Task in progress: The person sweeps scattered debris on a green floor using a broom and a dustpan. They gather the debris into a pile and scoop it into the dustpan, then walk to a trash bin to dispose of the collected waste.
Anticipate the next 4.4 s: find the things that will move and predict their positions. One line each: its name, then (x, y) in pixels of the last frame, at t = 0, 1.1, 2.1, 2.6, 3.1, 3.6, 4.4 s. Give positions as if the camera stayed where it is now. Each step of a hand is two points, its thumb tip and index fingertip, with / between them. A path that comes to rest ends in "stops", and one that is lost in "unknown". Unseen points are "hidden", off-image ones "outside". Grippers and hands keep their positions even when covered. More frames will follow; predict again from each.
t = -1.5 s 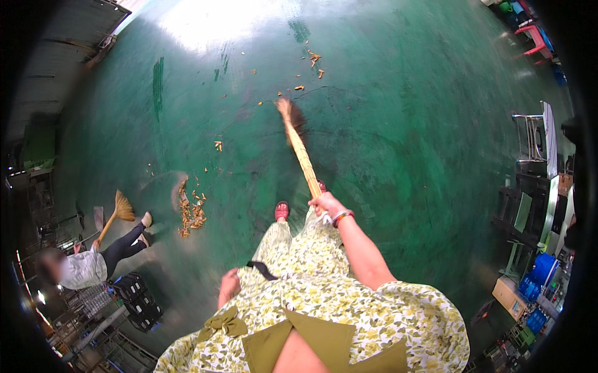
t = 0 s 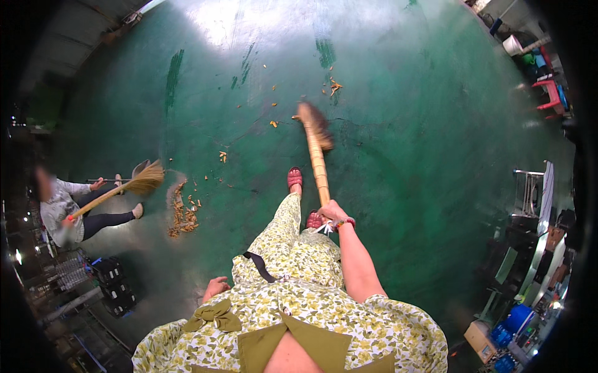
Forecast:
straw broom: (316, 157) (378, 89) (419, 57) (353, 51) (291, 69) (394, 23) (401, 11)
left hand: (224, 278)/(225, 269) (247, 237)/(247, 230) (256, 215)/(254, 209) (288, 290)/(286, 287) (258, 198)/(258, 193) (254, 119)/(253, 119) (263, 57)/(263, 61)
right hand: (325, 210)/(328, 210) (375, 128)/(378, 128) (418, 83)/(420, 85) (368, 86)/(371, 82) (336, 98)/(338, 99) (391, 58)/(396, 59) (397, 30)/(399, 30)

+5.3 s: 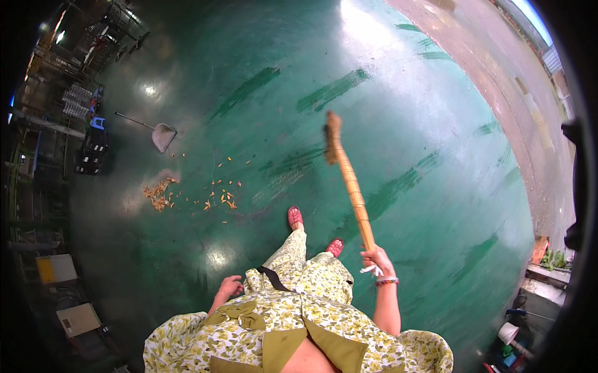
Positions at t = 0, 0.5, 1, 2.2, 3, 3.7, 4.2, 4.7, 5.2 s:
straw broom: (349, 179) (425, 160) (311, 135) (383, 55) (298, 47) (329, 27) (269, 75) (332, 18) (370, 16)
left hand: (240, 283)/(241, 275) (228, 231)/(229, 223) (263, 235)/(265, 230) (231, 150)/(232, 145) (257, 127)/(256, 125) (309, 209)/(308, 214) (287, 175)/(282, 171) (266, 147)/(263, 149) (270, 79)/(269, 80)
right hand: (362, 253)/(363, 246) (419, 186)/(420, 188) (338, 175)/(340, 176) (385, 75)/(386, 76) (343, 63)/(343, 64) (334, 44)/(335, 44) (297, 87)/(301, 89) (350, 47)/(354, 46) (371, 24)/(372, 27)

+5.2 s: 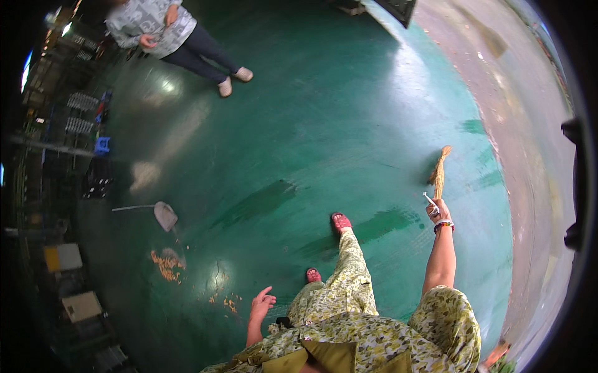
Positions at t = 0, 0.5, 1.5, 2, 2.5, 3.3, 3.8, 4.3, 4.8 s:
straw broom: (440, 175) (323, 164) (241, 267) (217, 283) (206, 228) (174, 271) (182, 288) (207, 318) (272, 345)
left hand: (269, 297)/(269, 287) (287, 324)/(284, 318) (257, 284)/(260, 280) (245, 288)/(240, 287) (216, 232)/(218, 231) (192, 277)/(192, 274) (195, 292)/(194, 289) (229, 321)/(230, 323) (267, 330)/(267, 329)
right hand: (434, 197)/(433, 199) (344, 214)/(350, 205) (330, 202)/(328, 197) (325, 216)/(322, 214) (269, 197)/(268, 196) (221, 189)/(222, 190) (209, 214)/(210, 214) (191, 214)/(196, 210) (167, 225)/(170, 223)

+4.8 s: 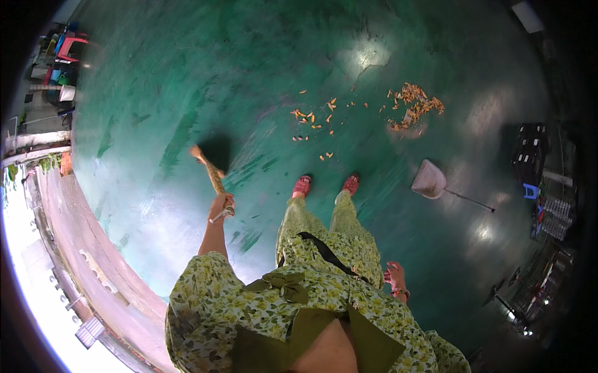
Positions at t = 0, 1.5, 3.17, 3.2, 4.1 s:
straw broom: (213, 174) (316, 200) (363, 115) (372, 115) (240, 72)
left hand: (230, 192)/(231, 196) (311, 239)/(307, 241) (356, 160)/(349, 151) (365, 160)/(359, 151) (247, 102)/(249, 103)
right hand: (388, 266)/(387, 262) (401, 257)/(399, 255) (409, 234)/(407, 232) (408, 234)/(406, 232) (424, 214)/(421, 211)

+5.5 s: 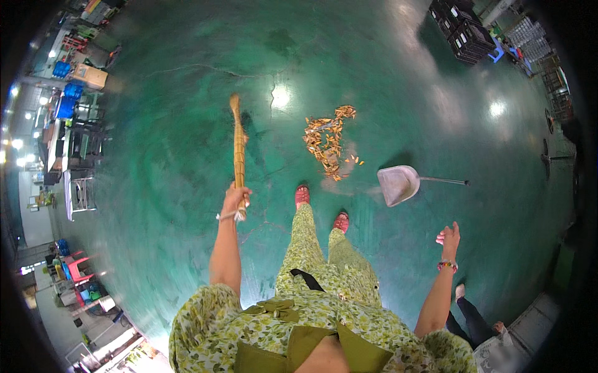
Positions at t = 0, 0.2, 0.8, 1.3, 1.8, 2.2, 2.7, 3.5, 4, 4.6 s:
straw broom: (238, 149) (250, 134) (294, 148) (283, 142) (325, 93) (296, 128) (313, 104) (354, 112) (307, 100) (320, 77)
pile of orange-brown debris: (326, 138) (326, 138) (329, 142) (332, 144) (335, 142) (332, 149) (331, 158) stops
left hand: (249, 191)/(243, 185) (259, 168)/(254, 165) (265, 193)/(266, 173) (225, 192)/(235, 170) (295, 114)/(300, 106) (236, 134)/(254, 126) (234, 116)/(258, 101) (307, 112)/(320, 105) (222, 143)/(241, 120) (301, 100)/(301, 91)
right hand: (446, 228)/(451, 222) (429, 261)/(431, 253) (391, 273)/(390, 266) (372, 275)/(372, 269) (357, 325)/(358, 319) (355, 296)/(356, 289) (360, 291)/(360, 286) (464, 204)/(475, 198) (458, 186)/(459, 183) (463, 198)/(463, 191)

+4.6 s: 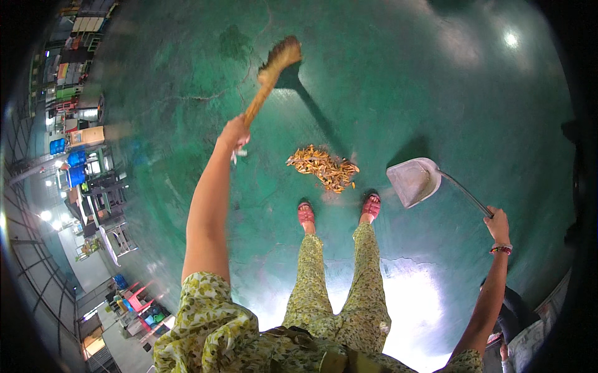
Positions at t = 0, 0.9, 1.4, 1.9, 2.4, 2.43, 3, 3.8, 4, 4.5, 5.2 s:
straw broom: (263, 93) (242, 224) (302, 241) (326, 287) (372, 277) (373, 273) (364, 202) (355, 125) (358, 121) (354, 146) (340, 136)
gray long-handled dustpan: (415, 181) (415, 180) (398, 158) (359, 117) (350, 100) (348, 100) (324, 102) (323, 94) stops
pile of orange-brown debris: (323, 168) (323, 168) (324, 177) (324, 182) (324, 182) (324, 182) (319, 173) (313, 107) (307, 104) (316, 102) (317, 96)
left hand: (246, 136)/(246, 121) (264, 274)/(256, 257) (330, 292)/(319, 275) (402, 327)/(375, 323) (419, 263)/(413, 265) (422, 257)/(416, 259) (431, 180)/(415, 185) (449, 122)/(421, 135) (462, 127)/(427, 137) (503, 184)/(454, 190) (422, 134)/(401, 140)
right hand: (487, 219)/(489, 206) (477, 209)/(484, 205) (481, 167)/(487, 170) (407, 65)/(415, 61) (349, 16)/(356, 5) (346, 17)/(353, 6) (293, 49)/(301, 39) (296, 52)/(304, 41) (297, 54)/(307, 43) (297, 51)/(307, 44) (304, 49)/(312, 43)

